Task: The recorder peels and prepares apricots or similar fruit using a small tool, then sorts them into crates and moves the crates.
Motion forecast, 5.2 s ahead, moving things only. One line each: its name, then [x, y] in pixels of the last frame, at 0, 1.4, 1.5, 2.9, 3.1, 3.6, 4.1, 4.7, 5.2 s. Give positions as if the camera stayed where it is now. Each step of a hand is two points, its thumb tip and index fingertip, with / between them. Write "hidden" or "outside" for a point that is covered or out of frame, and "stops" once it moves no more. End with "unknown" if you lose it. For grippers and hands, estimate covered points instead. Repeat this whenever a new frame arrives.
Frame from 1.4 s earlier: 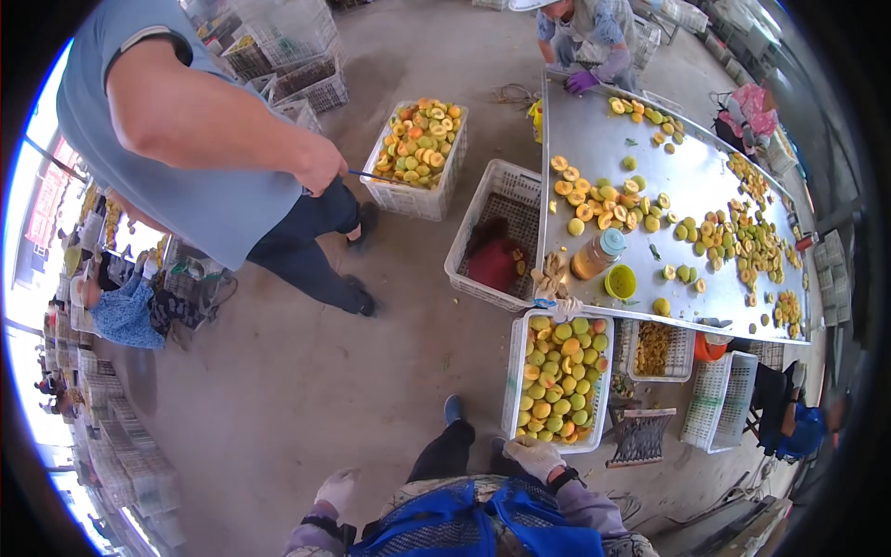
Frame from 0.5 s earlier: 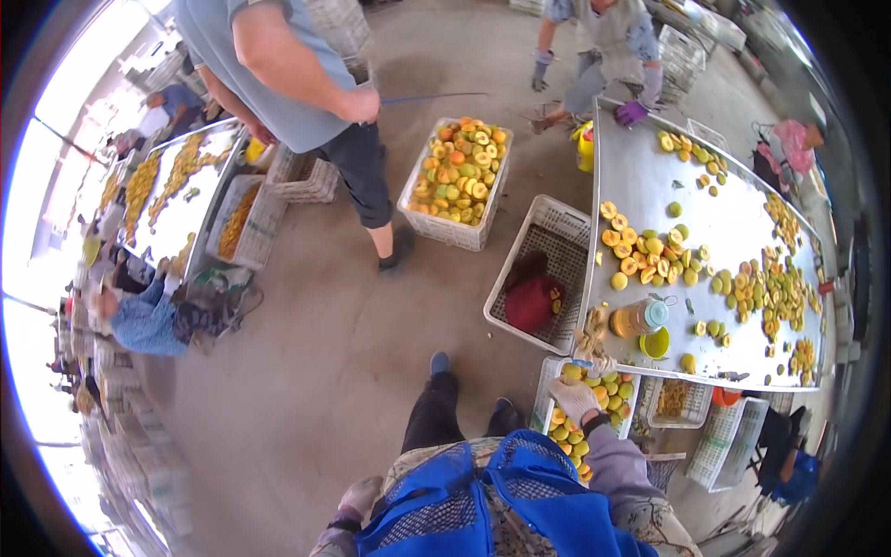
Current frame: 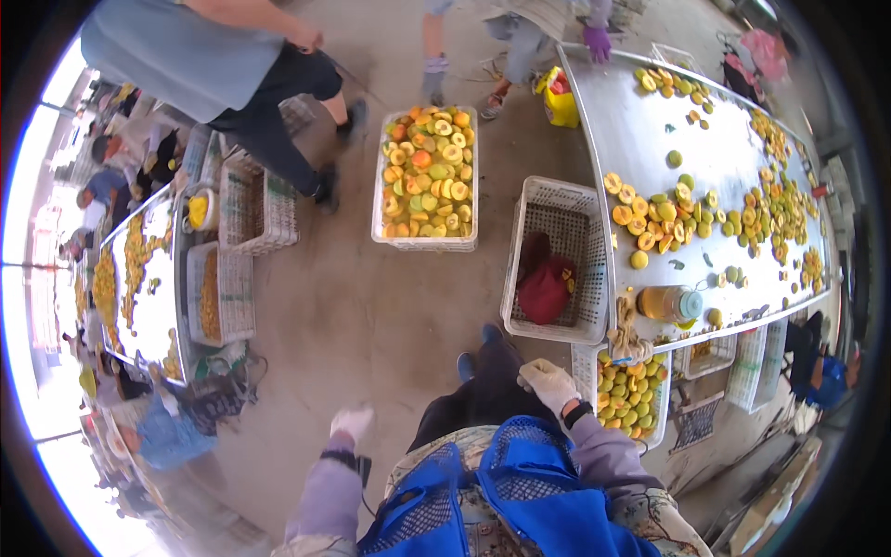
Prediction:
white plastic crate with green stripe: [426, 178] [421, 195] [418, 193] [453, 178] [515, 173] [567, 183] [567, 184] [580, 167] [606, 163]
left hand: [373, 410]/[372, 405] [358, 224]/[356, 221] [356, 223]/[353, 220] [389, 214]/[397, 209] [456, 193]/[458, 197] [515, 181]/[509, 187] [512, 173]/[507, 180] [610, 164]/[610, 175] [559, 117]/[562, 103]
right hand: [527, 371]/[524, 378] [422, 251]/[419, 250] [422, 251]/[418, 249] [466, 237]/[457, 237] [533, 230]/[525, 230] [570, 251]/[564, 248] [529, 261]/[531, 250] [579, 267]/[573, 251] [577, 236]/[585, 254]

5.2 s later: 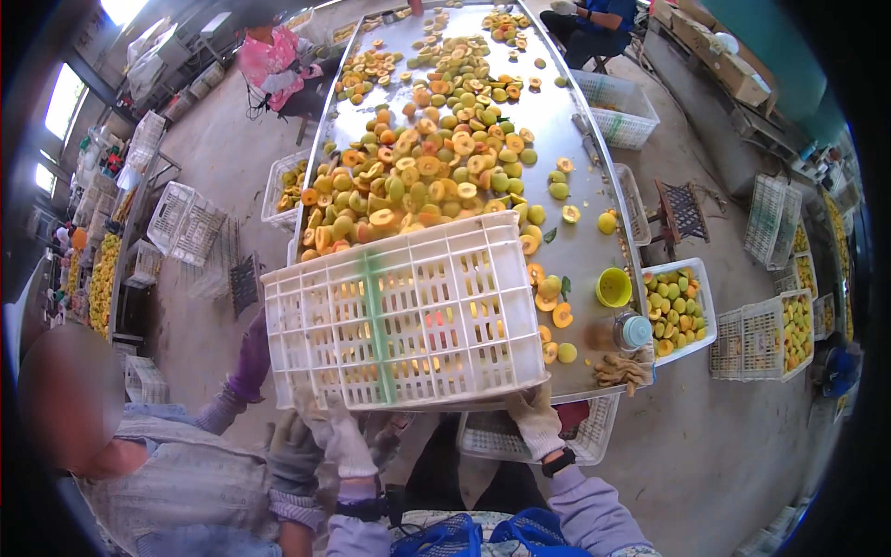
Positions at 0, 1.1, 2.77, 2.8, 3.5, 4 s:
white plastic crate with green stripe: [404, 317] [456, 207] [469, 326] [469, 327] [539, 385] [549, 490]
left hand: [345, 398]/[322, 383] [420, 143]/[404, 131] [385, 302]/[367, 292] [380, 304]/[361, 294] [238, 427]/[186, 364] outside
right hand: [511, 391]/[528, 375] [520, 272]/[543, 254] [578, 386]/[571, 382] [580, 388]/[572, 384] [599, 452]/[590, 432] [582, 525]/[561, 503]

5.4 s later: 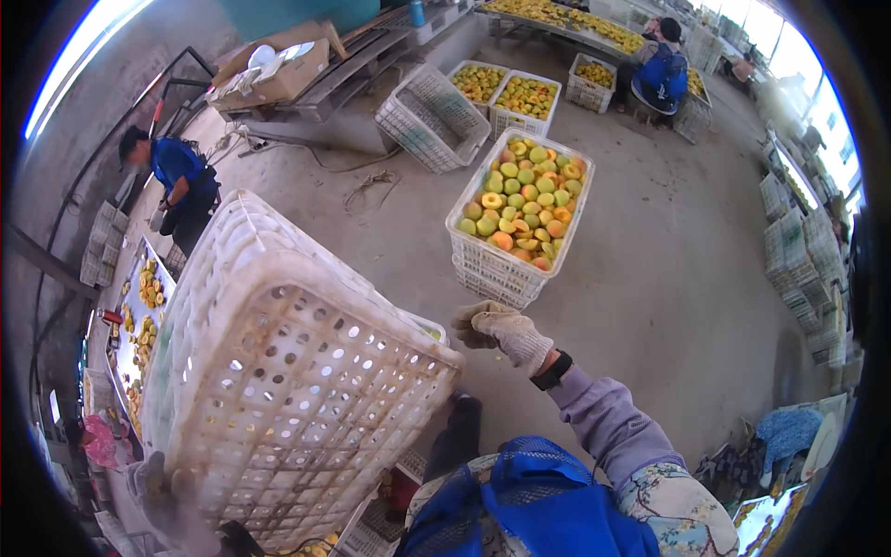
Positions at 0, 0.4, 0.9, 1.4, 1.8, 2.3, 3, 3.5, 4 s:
white plastic crate with green stripe: [292, 383] [273, 340] [295, 310] [323, 254] [359, 191] [370, 212] [367, 177] [375, 169] [372, 181]
left hand: [170, 464]/[160, 454] [200, 365]/[167, 350] [196, 272]/[173, 278] [235, 304]/[232, 309] [344, 382]/[348, 384] [284, 207]/[298, 222] [294, 184]/[301, 193] [341, 338]/[347, 342] [344, 300]/[362, 315]
right hand: [471, 325]/[456, 318] [380, 223]/[377, 228] [288, 158]/[287, 177] [231, 141]/[241, 148] [282, 158]/[291, 150] [305, 141]/[310, 131] [312, 133]/[315, 122] [321, 120]/[323, 119] [353, 146]/[355, 141]

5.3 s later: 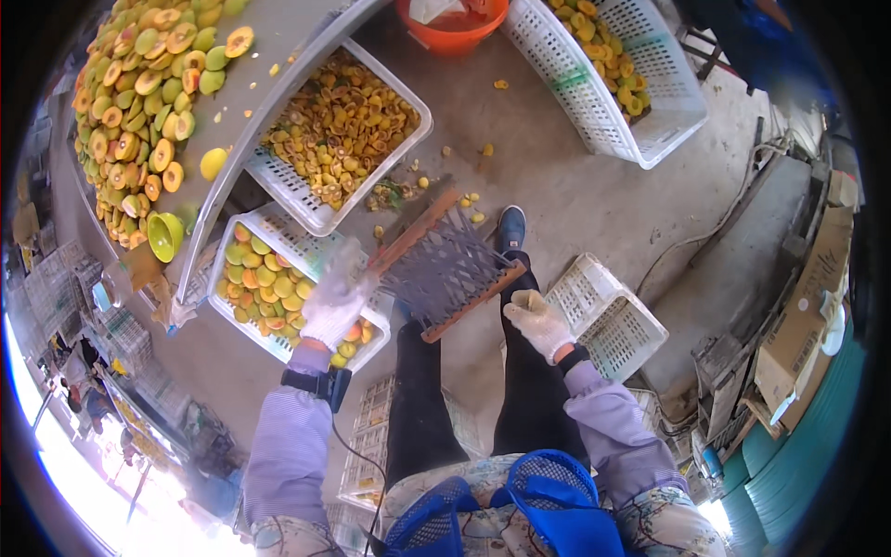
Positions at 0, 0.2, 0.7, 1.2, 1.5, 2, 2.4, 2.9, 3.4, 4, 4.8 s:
wooden folding stool with woven seat: [440, 265] [446, 263] [446, 263] [441, 264] [440, 255] [435, 254] [440, 268] [439, 269] [448, 278] [381, 189] hidden
left hand: [366, 277]/[347, 244] [331, 166]/[288, 131] [285, 97]/[272, 61] [298, 93]/[300, 53] [306, 92]/[307, 52] [316, 98]/[310, 55] [317, 98]/[313, 51] [333, 92]/[323, 56] [330, 99]/[318, 57] [334, 92]/[320, 54] [275, 219]/[253, 202]
right hand: [512, 309]/[517, 304] [557, 286]/[557, 286] [522, 256]/[520, 250] [455, 221]/[468, 219] [471, 207]/[481, 205] [471, 216]/[469, 204] [476, 228]/[466, 222] [466, 228]/[458, 226] [455, 234]/[469, 236] [370, 170]/[363, 159] [342, 96]/[327, 69]

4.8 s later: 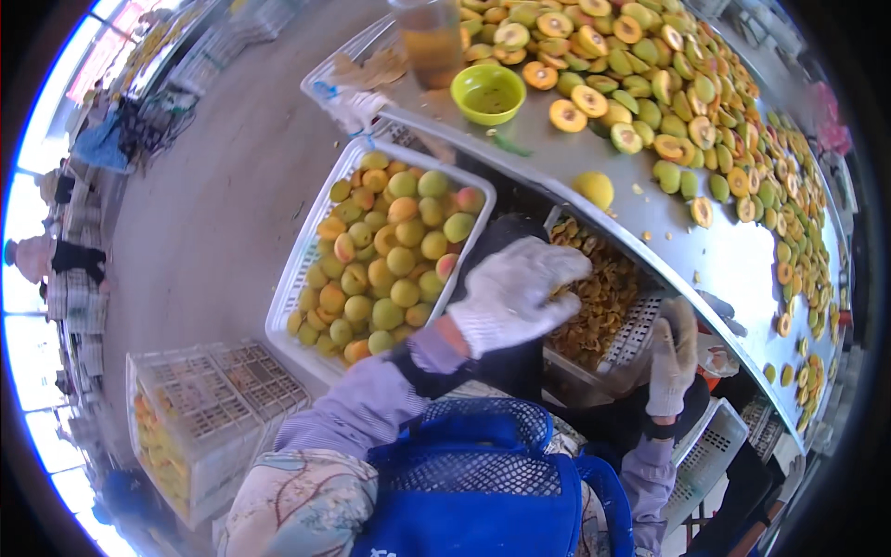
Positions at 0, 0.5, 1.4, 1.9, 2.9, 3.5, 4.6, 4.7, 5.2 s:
yellow peach half: [592, 189] [592, 189] [592, 189] [592, 189] [605, 169] [648, 226] [713, 309] [715, 317] [692, 291]
cloth-wrapped pitting tool: [715, 299] [715, 299] [715, 299] [715, 299] [719, 283] [751, 308] [712, 354] [710, 353] [701, 361]
left hand: [571, 301]/[581, 264] [370, 334]/[367, 324] [450, 272]/[443, 260] [547, 236]/[537, 210] [600, 146]/[605, 152] [629, 157]/[652, 177] [718, 305]/[711, 256] [721, 304]/[713, 257] [715, 310]/[692, 284]
right hand: [661, 328]/[679, 303] [657, 279]/[684, 254] [702, 295]/[711, 281] [708, 296]/[714, 283] [701, 297]/[713, 286] [703, 312]/[693, 276] [651, 355]/[674, 345] [650, 355]/[671, 344] [644, 361]/[649, 345]

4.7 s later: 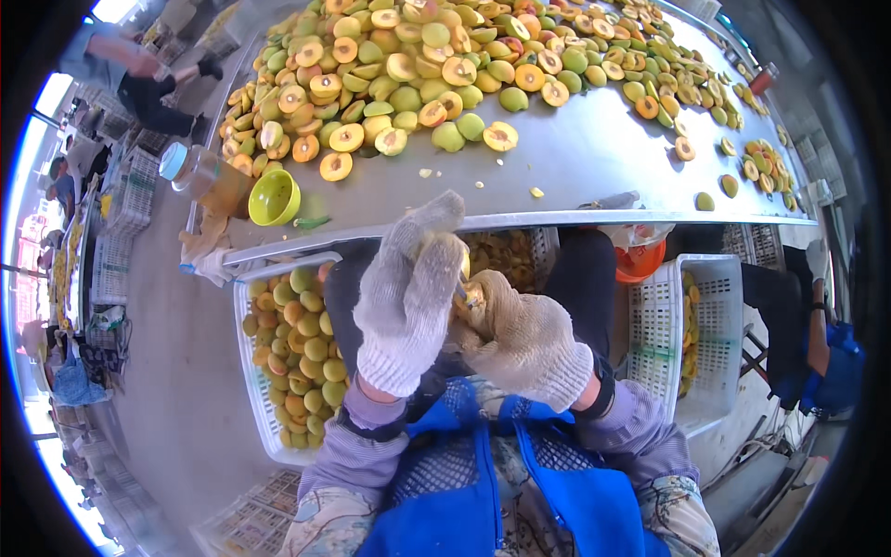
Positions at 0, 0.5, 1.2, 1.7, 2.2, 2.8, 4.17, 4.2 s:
yellow peach half: [461, 262] [479, 236] [467, 250] [440, 271] [464, 276] [480, 275] [494, 281] [493, 281]
cloth-wrapped pitting tool: [472, 298] [500, 297] [488, 302] [457, 319] [476, 325] [488, 326] [482, 307] [481, 306]
left hand: [450, 250]/[437, 210] [505, 237]/[484, 227] [484, 256]/[458, 229] [469, 276]/[463, 246] [496, 281]/[489, 245] [508, 276]/[504, 251] [468, 248]/[493, 235] [466, 245]/[493, 235]
right hand: [457, 323]/[478, 298] [480, 323]/[484, 303] [470, 324]/[470, 319] [454, 350]/[448, 344] [475, 354]/[453, 359] [493, 351]/[465, 363] [489, 345]/[464, 357] [489, 343]/[464, 356]

